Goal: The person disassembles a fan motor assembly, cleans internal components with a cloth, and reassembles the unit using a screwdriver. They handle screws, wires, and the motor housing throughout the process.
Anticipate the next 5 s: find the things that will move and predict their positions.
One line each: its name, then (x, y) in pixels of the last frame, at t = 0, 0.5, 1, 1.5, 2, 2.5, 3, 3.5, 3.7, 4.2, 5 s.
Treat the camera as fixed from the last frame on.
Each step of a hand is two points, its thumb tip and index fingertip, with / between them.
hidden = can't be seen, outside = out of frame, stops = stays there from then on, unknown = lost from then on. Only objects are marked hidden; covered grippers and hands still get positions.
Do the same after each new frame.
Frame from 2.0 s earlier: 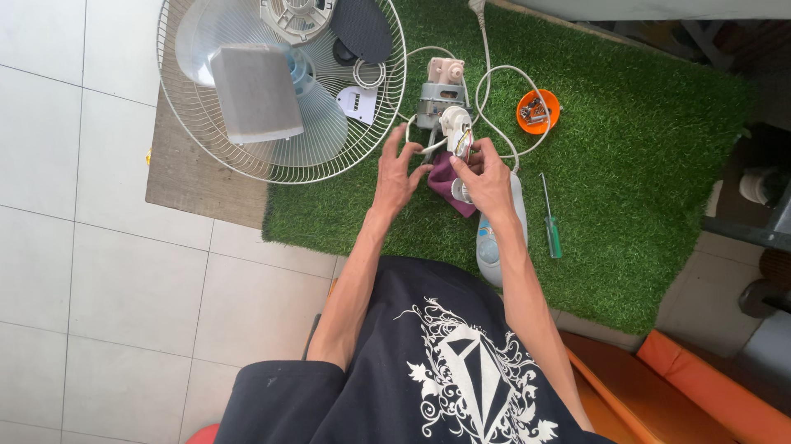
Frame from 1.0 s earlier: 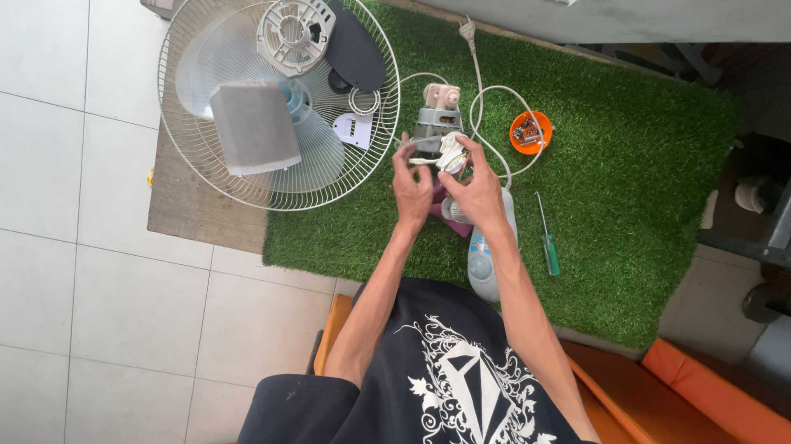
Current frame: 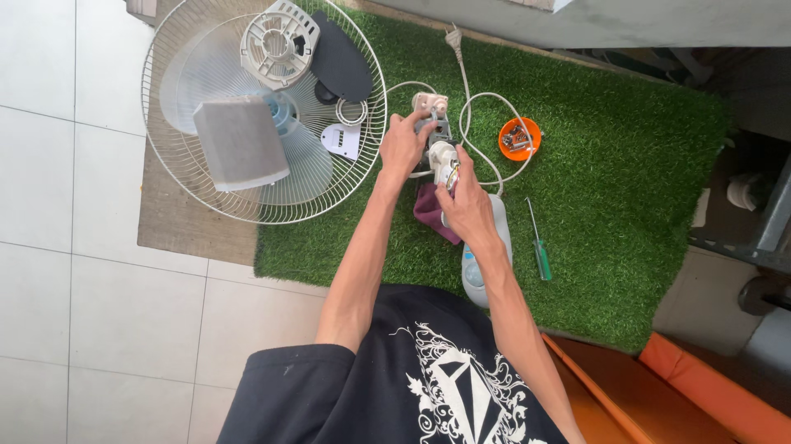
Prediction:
grey fan motor with white bracket: (434, 133) (435, 134) (431, 135) (430, 135) (430, 142) (430, 138) (431, 205) (428, 211) (419, 213) (415, 211) (423, 205)
white oval fan base housing: (480, 259) (480, 259) (480, 259) (482, 267) (482, 280) (490, 283) (542, 285) (522, 292) stops
left hand: (434, 124)/(425, 113) (432, 122)/(416, 113) (421, 173)/(402, 151) (421, 164)/(402, 142) (433, 175)/(399, 133) (442, 166)/(402, 136) (424, 217)/(406, 197) (436, 219)/(405, 202) (435, 200)/(411, 206) (429, 168)/(430, 155) (413, 192)/(401, 166)
right hand: (441, 186)/(463, 144) (437, 183)/(462, 144) (439, 165)/(462, 142) (437, 211)/(475, 164) (458, 243)/(477, 216) (469, 245)/(488, 216) (499, 273)/(506, 244) (474, 269)/(495, 218) (434, 236)/(436, 185) (436, 234)/(432, 213) (446, 236)/(452, 230)

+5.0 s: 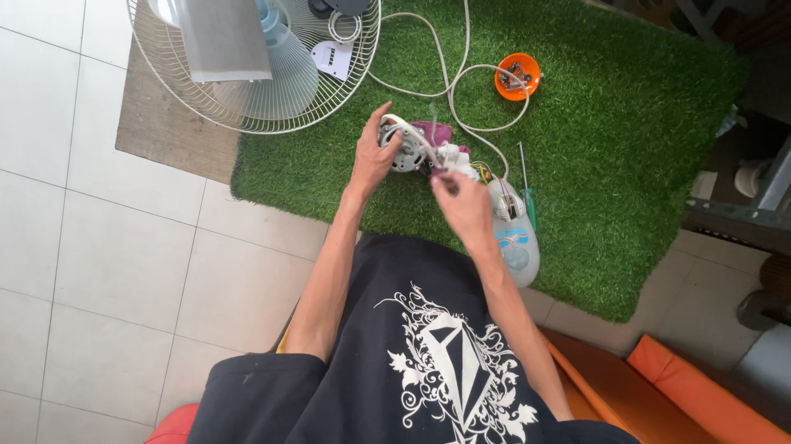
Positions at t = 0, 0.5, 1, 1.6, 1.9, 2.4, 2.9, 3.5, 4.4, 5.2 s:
left hand: (401, 134)/(389, 104) (402, 128)/(390, 108) (403, 127)/(389, 108) (405, 130)/(390, 109) (405, 129)/(390, 110) (402, 129)/(389, 111) (403, 130)/(383, 99) (410, 131)/(384, 99) (408, 137)/(401, 117) (412, 134)/(398, 120)
right hand: (433, 181)/(440, 176) (420, 177)/(435, 176) (428, 165)/(438, 165) (420, 167)/(432, 165) (418, 171)/(421, 156) (420, 179)/(419, 160) (445, 183)/(459, 146) (473, 163)/(470, 141) (434, 139)/(425, 112) (441, 173)/(453, 137)

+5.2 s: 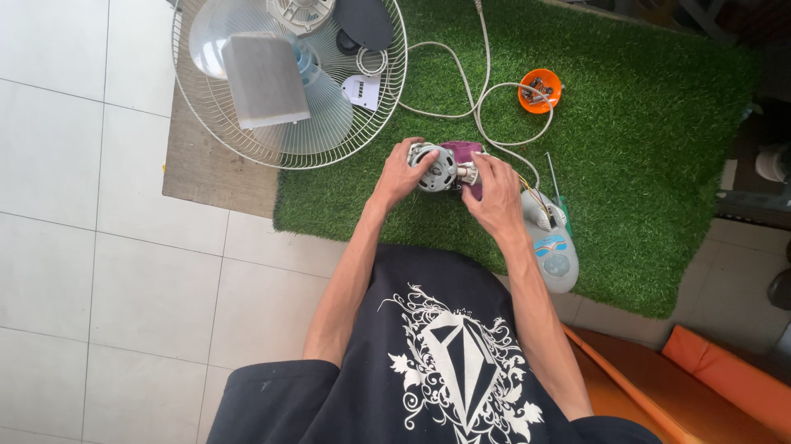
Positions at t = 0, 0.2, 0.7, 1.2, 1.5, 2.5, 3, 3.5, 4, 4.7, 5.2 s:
grey fan motor with white bracket: (439, 169) (439, 166) (437, 168) (437, 167) (436, 166) (433, 165) (425, 168) (421, 165) (424, 162) (409, 158) (399, 156)
white oval fan base housing: (551, 243) (551, 243) (551, 243) (551, 243) (551, 243) (551, 243) (551, 243) (551, 243) (551, 243) (551, 243) (503, 198)
purple cloth: (462, 157) (462, 157) (462, 157) (462, 157) (462, 157) (462, 157) (462, 157) (448, 190) (570, 226) (551, 237) (505, 236)
left hand: (436, 154)/(421, 140) (434, 154)/(421, 140) (434, 152)/(420, 139) (431, 149)/(418, 139) (430, 150)/(417, 138) (427, 148)/(414, 140) (421, 145)/(414, 142) (417, 141)/(412, 141) (423, 145)/(411, 141) (422, 147)/(394, 127) (481, 208)/(503, 213)
right hand: (466, 189)/(476, 154) (476, 197)/(489, 149) (489, 164)/(493, 135) (479, 188)/(489, 155) (474, 187)/(501, 140) (556, 164)/(571, 151) (500, 195)/(503, 199) (442, 211)/(452, 190) (546, 248)/(576, 241) (534, 261)/(564, 253) (489, 265)/(520, 243)

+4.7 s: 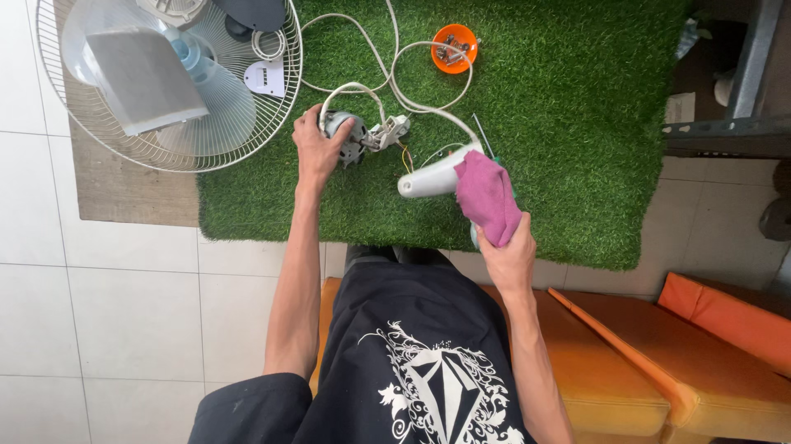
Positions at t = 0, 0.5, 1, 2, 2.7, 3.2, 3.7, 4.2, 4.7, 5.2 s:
white oval fan base housing: (447, 179) (426, 164) (419, 161) (445, 224) (453, 238) (445, 256) (439, 248) (436, 250) (434, 272) (439, 280)
purple cloth: (487, 197) (433, 203) (416, 182) (485, 269) (479, 217) (461, 201) (456, 188) (452, 241) (446, 256) (445, 161)
left hand: (351, 122)/(321, 106) (417, 178)/(446, 179) (412, 167)/(441, 168) (400, 157)/(451, 166) (409, 189)/(407, 180) (464, 244)/(386, 195) (449, 227)/(380, 197) (437, 209)/(373, 186) (440, 214)/(374, 193) (457, 239)/(385, 200)
right hand: (476, 225)/(506, 213) (423, 236)/(453, 208) (417, 192)/(410, 158) (487, 261)/(491, 252) (470, 218)/(469, 202) (450, 200)/(452, 186) (442, 189)/(457, 178) (447, 233)/(436, 216) (448, 234)/(434, 222) (444, 163)/(440, 150)

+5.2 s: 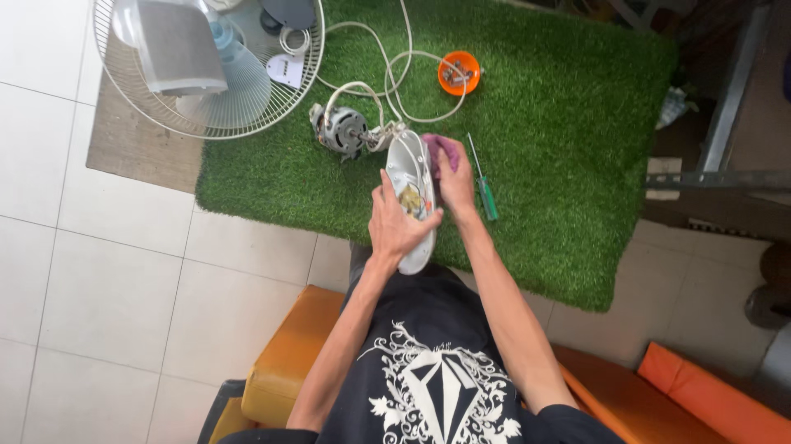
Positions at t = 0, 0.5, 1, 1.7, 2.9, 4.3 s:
white oval fan base housing: (412, 194) (423, 195) (426, 196) (443, 203) (446, 178) (441, 189)
purple cloth: (441, 153) (445, 144) (455, 148) (404, 159) (532, 145) (519, 195)
small yellowish rotary switch: (410, 196) (410, 196) (410, 196) (410, 196) (410, 196) (447, 176)
left hand: (441, 216)/(379, 171) (450, 221)/(392, 166) (454, 225)/(396, 165) (411, 181)/(434, 176) (418, 169)/(427, 158) (415, 185)/(421, 166)
right hand: (440, 152)/(437, 141) (442, 152)/(440, 140) (439, 150)/(452, 136) (405, 165)/(395, 157) (527, 141)/(533, 124) (454, 180)/(458, 176)

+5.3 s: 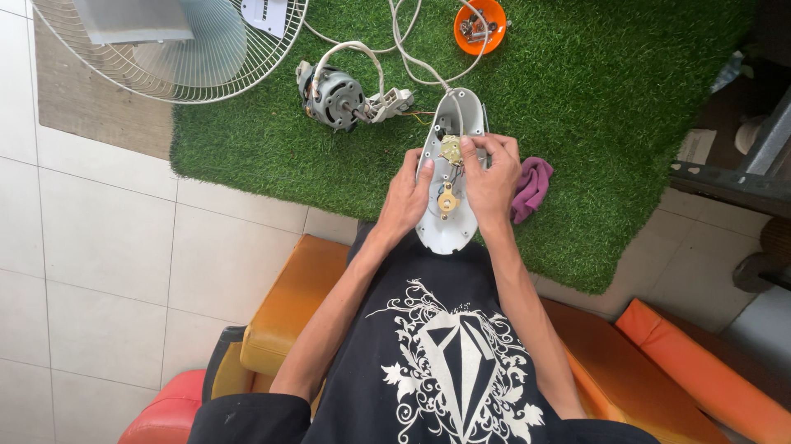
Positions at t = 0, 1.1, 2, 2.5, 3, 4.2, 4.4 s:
white oval fan base housing: (450, 173) (442, 177) (443, 179) (443, 177) (443, 176) (455, 159) (455, 156)
left hand: (429, 162)/(428, 153) (447, 146)/(441, 138) (443, 145)/(441, 138) (445, 146)/(441, 138) (446, 146)/(441, 140) (456, 129)/(449, 124) (456, 127)/(451, 123)
right hand: (462, 142)/(470, 141) (458, 150)/(463, 147) (456, 149)/(460, 145) (456, 149)/(461, 142) (454, 154)/(474, 142) (491, 22)/(499, 17) (484, 25)/(482, 24)

